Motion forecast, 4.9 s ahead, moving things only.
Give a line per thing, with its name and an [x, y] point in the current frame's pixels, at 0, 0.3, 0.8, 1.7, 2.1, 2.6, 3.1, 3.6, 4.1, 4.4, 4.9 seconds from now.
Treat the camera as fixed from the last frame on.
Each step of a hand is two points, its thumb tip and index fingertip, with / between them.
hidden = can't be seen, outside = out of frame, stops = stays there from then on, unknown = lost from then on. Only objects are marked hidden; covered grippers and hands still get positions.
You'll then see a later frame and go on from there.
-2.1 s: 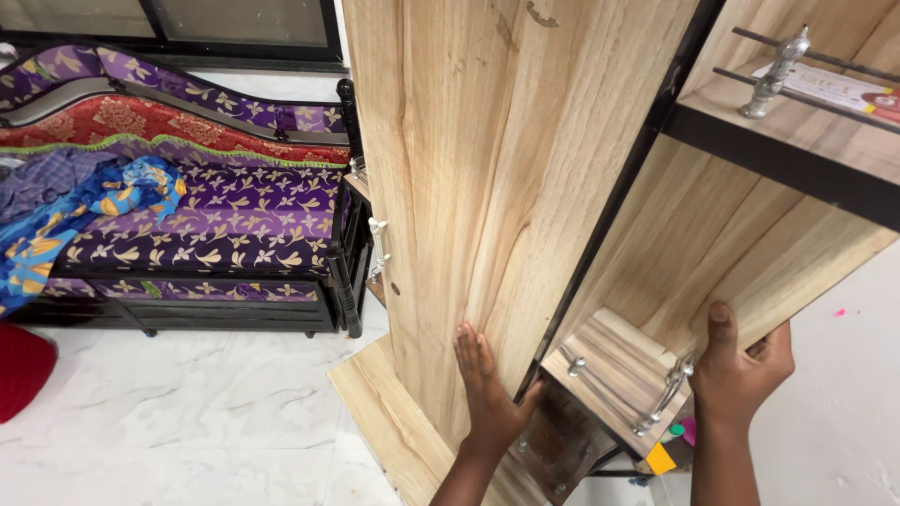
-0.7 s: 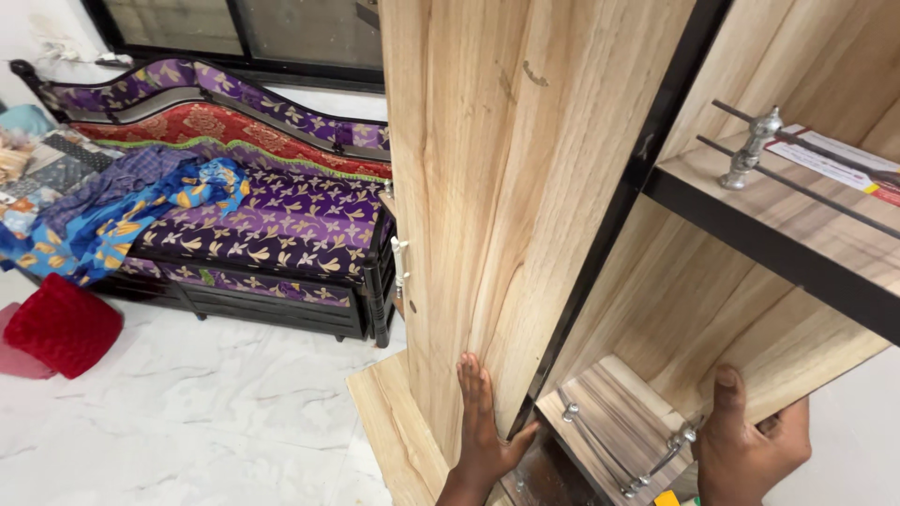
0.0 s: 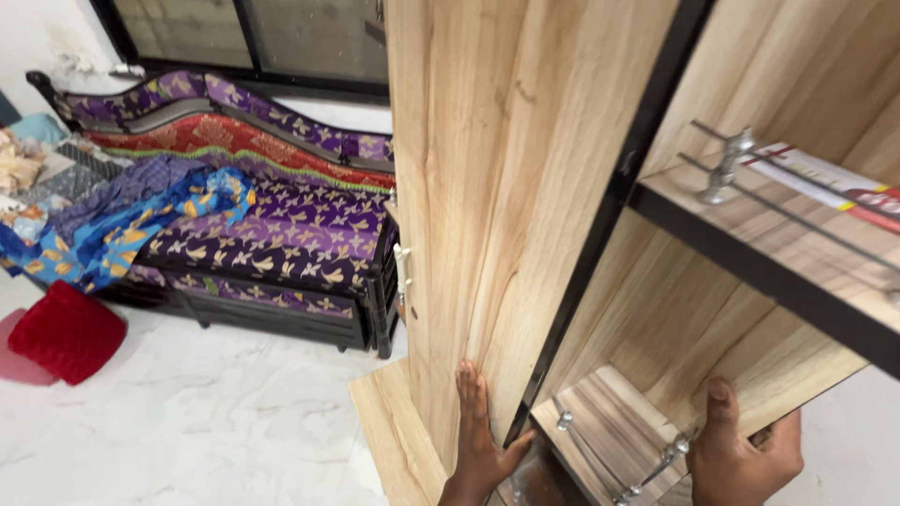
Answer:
tall light wooden cabinet with side shelves: [520, 246] [523, 251] [534, 251] [537, 256] [532, 255] [535, 251] [522, 242] [509, 236] [511, 236] [512, 234] [519, 237]
left hand: [536, 430]/[479, 378] [537, 432]/[480, 380] [530, 435]/[477, 380] [533, 436]/[480, 381] [530, 437]/[480, 381] [527, 440]/[479, 381] [523, 431]/[474, 385] [506, 418]/[472, 362] [628, 231]/[553, 150] [624, 235]/[556, 149] [629, 236]/[553, 137]
right hand: [721, 379]/[748, 370] [719, 379]/[755, 366] [698, 377]/[749, 355] [707, 378]/[747, 356] [703, 390]/[735, 379] [712, 396]/[739, 390] [703, 404]/[718, 398] [730, 393]/[867, 384] [804, 260]/[882, 211] [818, 266]/outside [833, 279]/outside

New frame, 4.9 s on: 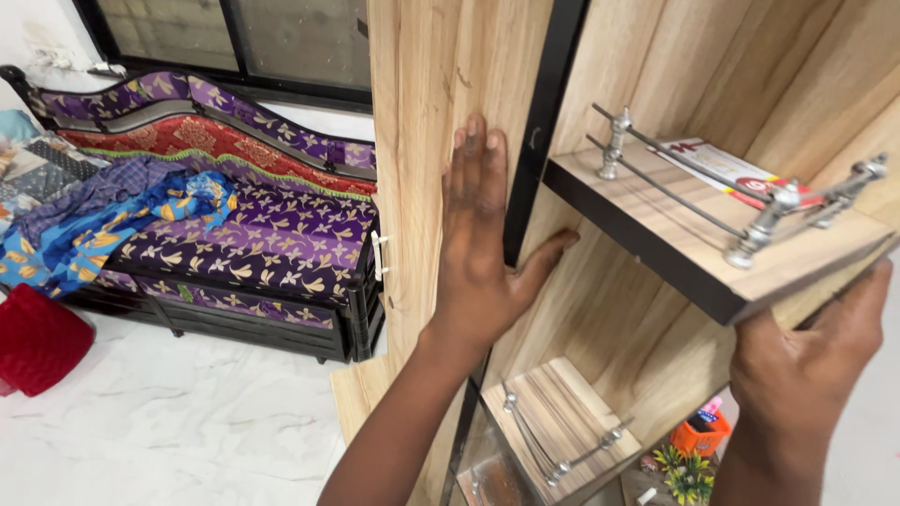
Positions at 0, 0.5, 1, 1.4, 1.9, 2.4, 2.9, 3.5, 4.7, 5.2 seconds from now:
tall light wooden cabinet with side shelves: [471, 236] [481, 266] [493, 265] [483, 274] [479, 284] [481, 276] [476, 277] [481, 286] [483, 289] [492, 288]
left hand: [574, 236]/[494, 139] [570, 236]/[484, 136] [565, 234]/[478, 139] [545, 231]/[466, 160] [551, 222]/[485, 159] [555, 223]/[489, 159] [554, 226]/[488, 160] [557, 225]/[485, 160] [553, 223]/[479, 159] [550, 213]/[475, 138]
right hand: [753, 275]/[836, 217] [733, 274]/[826, 229] [716, 270]/[812, 247] [717, 263]/[807, 240] [725, 262]/[794, 256] [729, 260]/[795, 249] [728, 268]/[794, 253] [741, 281]/[813, 253] [732, 277]/[812, 248] [731, 263]/[801, 256]

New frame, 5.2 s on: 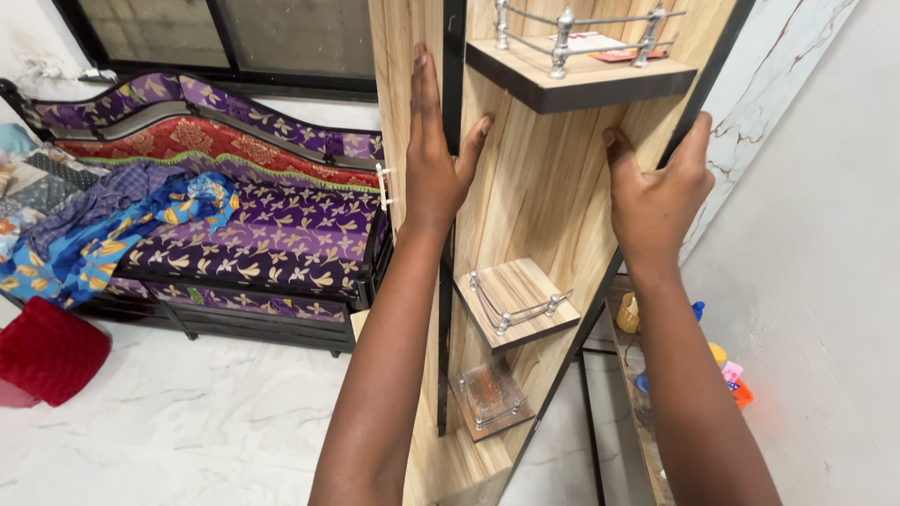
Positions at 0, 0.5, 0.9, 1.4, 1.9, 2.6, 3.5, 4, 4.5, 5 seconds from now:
tall light wooden cabinet with side shelves: [447, 176] [450, 169] [451, 172] [451, 172] [445, 173] [449, 174] [458, 173] [451, 174] [435, 177] [426, 188]
left hand: [489, 117]/[422, 57] [490, 115]/[426, 53] [485, 114]/[428, 52] [483, 114]/[427, 54] [481, 114]/[427, 56] [481, 115]/[429, 59] [475, 119]/[423, 63] [465, 139]/[424, 88] [464, 147]/[423, 100] [495, 152]/[446, 108]
right hand: [616, 134]/[661, 119] [619, 129]/[660, 114] [621, 130]/[662, 117] [615, 132]/[654, 125] [612, 132]/[653, 114] [617, 139]/[654, 112] [610, 144]/[650, 126] [619, 142]/[663, 111] [614, 134]/[657, 100] [620, 116]/[658, 82]

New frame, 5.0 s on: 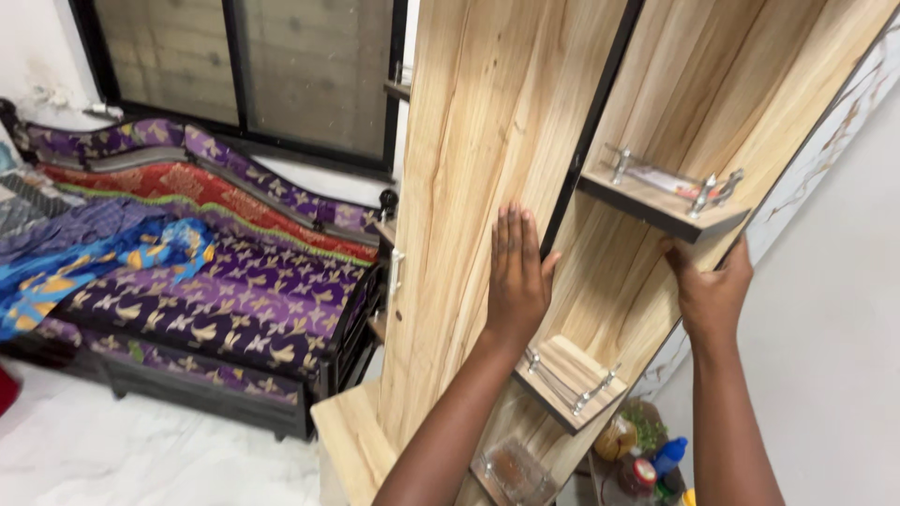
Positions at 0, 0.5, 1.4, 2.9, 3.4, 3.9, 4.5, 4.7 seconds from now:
tall light wooden cabinet with side shelves: [492, 274] [489, 281] [496, 255] [498, 255] [500, 254] [491, 251] [491, 260] [495, 259]
left hand: [560, 251]/[527, 211] [557, 251]/[527, 217] [563, 274]/[518, 226] [552, 285]/[525, 233] [549, 292]/[520, 231] [544, 294]/[512, 238] [392, 238]/[405, 241] [399, 254]/[415, 263]
right hand: [669, 236]/[700, 214] [655, 231]/[676, 218] [666, 215]/[690, 204] [649, 237]/[661, 222] [668, 241]/[689, 230] [639, 227]/[675, 217] [642, 241]/[661, 247] [636, 238]/[657, 244]

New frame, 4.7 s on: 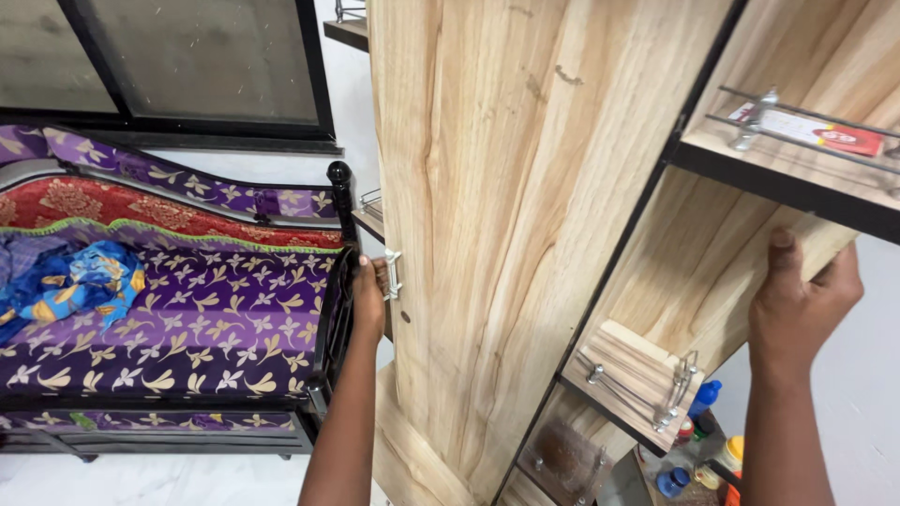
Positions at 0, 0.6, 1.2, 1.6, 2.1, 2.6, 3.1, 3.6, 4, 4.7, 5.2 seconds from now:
tall light wooden cabinet with side shelves: [509, 260] [520, 278] [512, 281] [523, 278] [504, 276] [496, 276] [483, 260] [472, 275] [474, 283] [500, 299] [488, 302]
left hand: [364, 260]/[388, 264] [378, 291]/[402, 295] [363, 279]/[384, 285] [365, 210]/[358, 199] [385, 213]/[389, 220] [375, 212]/[379, 225] [364, 217]/[368, 226] [344, 192]/[369, 214] [395, 202]/[418, 222] [409, 207]/[432, 223] [401, 212]/[425, 227]
right hand: [778, 229]/[791, 225] [790, 231]/[795, 231] [784, 235]/[797, 227] [639, 282]/[700, 257] [585, 266]/[666, 263] [584, 264]/[661, 262] [585, 243]/[656, 234] [573, 263]/[650, 257] [571, 265]/[624, 262] [651, 317]/[655, 295] [629, 305]/[645, 282]

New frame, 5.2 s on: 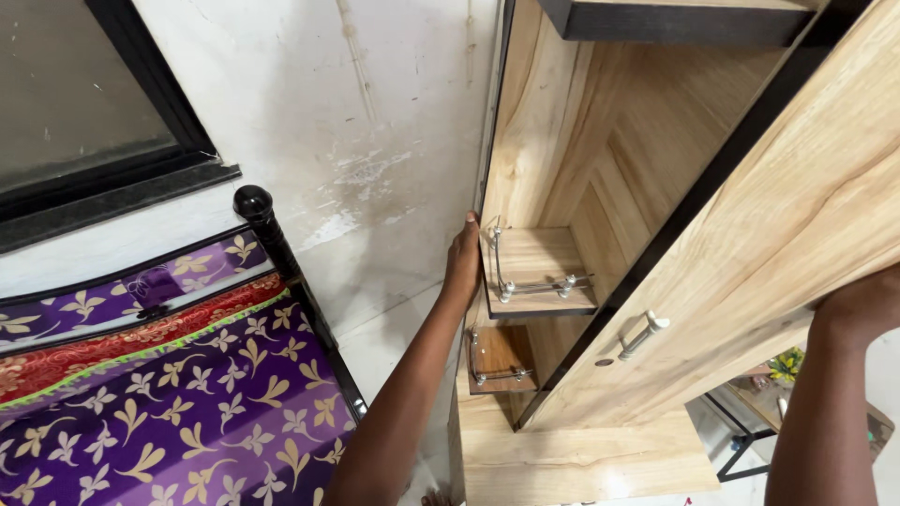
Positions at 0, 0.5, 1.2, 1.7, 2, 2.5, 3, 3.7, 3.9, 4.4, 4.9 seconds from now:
tall light wooden cabinet with side shelves: [682, 298] [686, 287] [662, 282] [661, 280] [659, 273] [662, 268] [666, 275] [698, 297] [692, 296] [690, 298] [680, 286]
left hand: [470, 216]/[485, 219] [470, 218]/[486, 223] [461, 230]/[481, 231] [460, 236]/[480, 239] [458, 238]/[478, 242] [455, 239]/[472, 240] [439, 258]/[463, 261] [466, 289]/[484, 281] [458, 282]/[477, 280] [455, 273]/[469, 258] [450, 260]/[463, 248]
right hand: outside/[881, 212] outside/[883, 191] [865, 205]/[850, 169] [846, 203]/[821, 179] [850, 194]/[826, 172] [847, 183]/[823, 182] [880, 176]/[839, 185] [889, 106]/[878, 81] [878, 111]/[865, 85] outside outside

